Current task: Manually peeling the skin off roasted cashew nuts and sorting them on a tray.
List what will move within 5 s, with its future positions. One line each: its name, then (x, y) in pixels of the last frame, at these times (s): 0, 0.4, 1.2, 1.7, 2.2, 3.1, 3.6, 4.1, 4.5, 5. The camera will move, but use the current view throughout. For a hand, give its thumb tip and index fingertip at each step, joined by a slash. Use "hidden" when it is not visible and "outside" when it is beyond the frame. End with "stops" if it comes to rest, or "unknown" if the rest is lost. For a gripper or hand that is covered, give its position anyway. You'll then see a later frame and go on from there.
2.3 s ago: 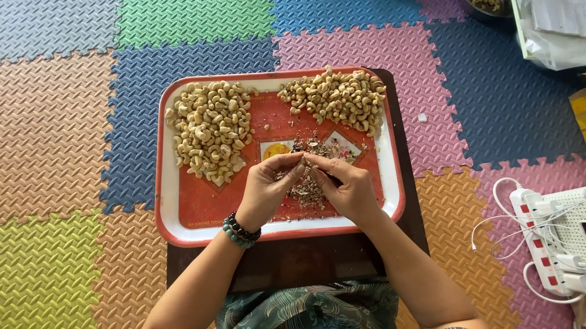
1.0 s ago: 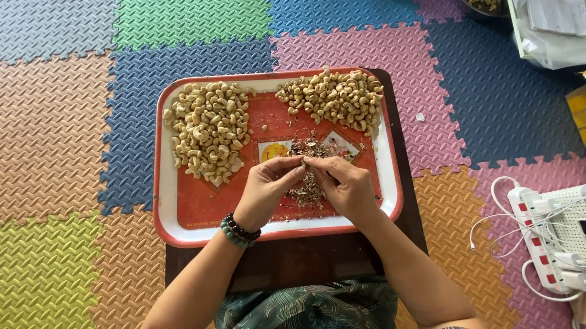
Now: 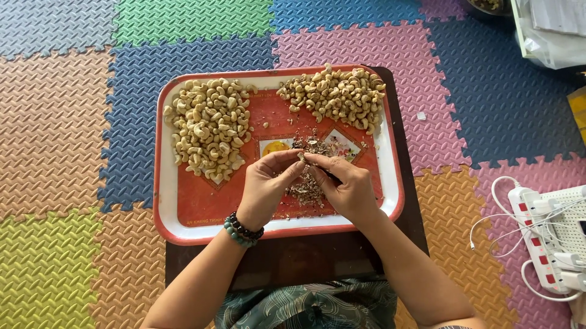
small black-handled peeling knife: (331, 176) (334, 175) (335, 174) (330, 177) (330, 178) (359, 155) (365, 156) (344, 165) (341, 168) (355, 162)
left hand: (301, 165)/(299, 154) (305, 169)/(303, 156) (306, 168)/(304, 155) (300, 162)/(300, 151) (302, 165)/(301, 154) (239, 136)/(231, 111) (312, 143)/(309, 139) (304, 148)/(305, 141) (303, 151)/(304, 145) (317, 177)/(318, 168)
right hand: (310, 167)/(305, 157) (311, 165)/(306, 157) (313, 163)/(310, 157) (308, 169)/(304, 156) (309, 166)/(303, 158) (344, 146)/(341, 134) (345, 144)/(343, 132) (324, 158)/(321, 145) (321, 161)/(317, 151) (337, 151)/(333, 139)

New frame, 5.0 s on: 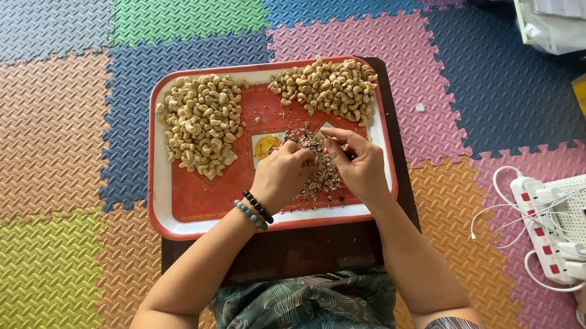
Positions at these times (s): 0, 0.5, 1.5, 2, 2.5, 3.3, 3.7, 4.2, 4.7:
small black-handled peeling knife: (345, 151) (341, 153) (346, 149) (336, 155) (337, 149) (324, 161) (324, 166) stops
small cashew piece: hidden (297, 146) (322, 150) (311, 156) (312, 158) (293, 147) (294, 151) stops
left hand: (310, 168)/(311, 159) (293, 150)/(297, 143) (320, 154)/(317, 151) (308, 160)/(309, 155) (305, 162)/(309, 157) (286, 149)/(293, 148) (289, 151)/(296, 150) (294, 160)/(293, 153) (292, 158)/(293, 154)
right hand: (327, 140)/(322, 128) (321, 145)/(317, 133) (323, 152)/(339, 109) (312, 162)/(321, 119) (313, 157)/(322, 118) (305, 159)/(300, 139) (301, 158)/(295, 147) (303, 165)/(297, 153) (302, 162)/(295, 151)

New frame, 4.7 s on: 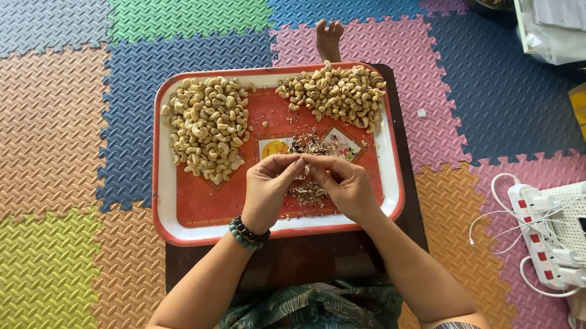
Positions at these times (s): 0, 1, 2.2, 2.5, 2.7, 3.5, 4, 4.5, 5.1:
small black-handled peeling knife: (332, 175) (337, 170) (332, 178) (332, 179) (331, 179) (336, 174) (334, 173) (336, 174) (374, 149)
left hand: (300, 162)/(301, 158) (301, 160)/(305, 156) (297, 157)/(305, 156) (297, 158)/(305, 156) (297, 159)/(303, 158) (303, 160)/(305, 156) (302, 157)/(307, 153) (306, 160)/(307, 156) (246, 135)/(249, 114)
right hand: (311, 167)/(304, 156) (320, 165)/(312, 155) (311, 167)/(300, 154) (312, 168)/(302, 154) (313, 166)/(301, 155) (311, 164)/(305, 154) (310, 163)/(304, 150) (311, 163)/(307, 154) (357, 143)/(350, 128)

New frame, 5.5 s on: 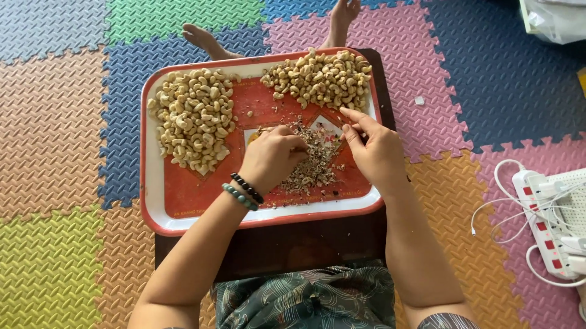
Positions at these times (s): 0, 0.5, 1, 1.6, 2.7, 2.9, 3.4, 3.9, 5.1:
small black-handled peeling knife: (360, 133) (350, 133) (323, 153) (317, 155) (317, 163) (318, 162) (323, 153) (320, 159) (318, 160)
left hand: (303, 155)/(304, 148) (302, 156)/(302, 151) (281, 137)/(286, 134) (287, 146)/(284, 136) (289, 150)/(286, 142) (289, 150)/(286, 143) (287, 146)/(287, 135) (285, 145)/(285, 135) (291, 149)/(294, 142)
right hand: (348, 128)/(341, 111) (334, 133)/(335, 101) (304, 147)/(297, 133) (299, 152)/(294, 139) (290, 155)/(287, 144) (289, 153)/(287, 144) (303, 147)/(299, 130) (297, 149)/(291, 137) (293, 147)/(290, 139)

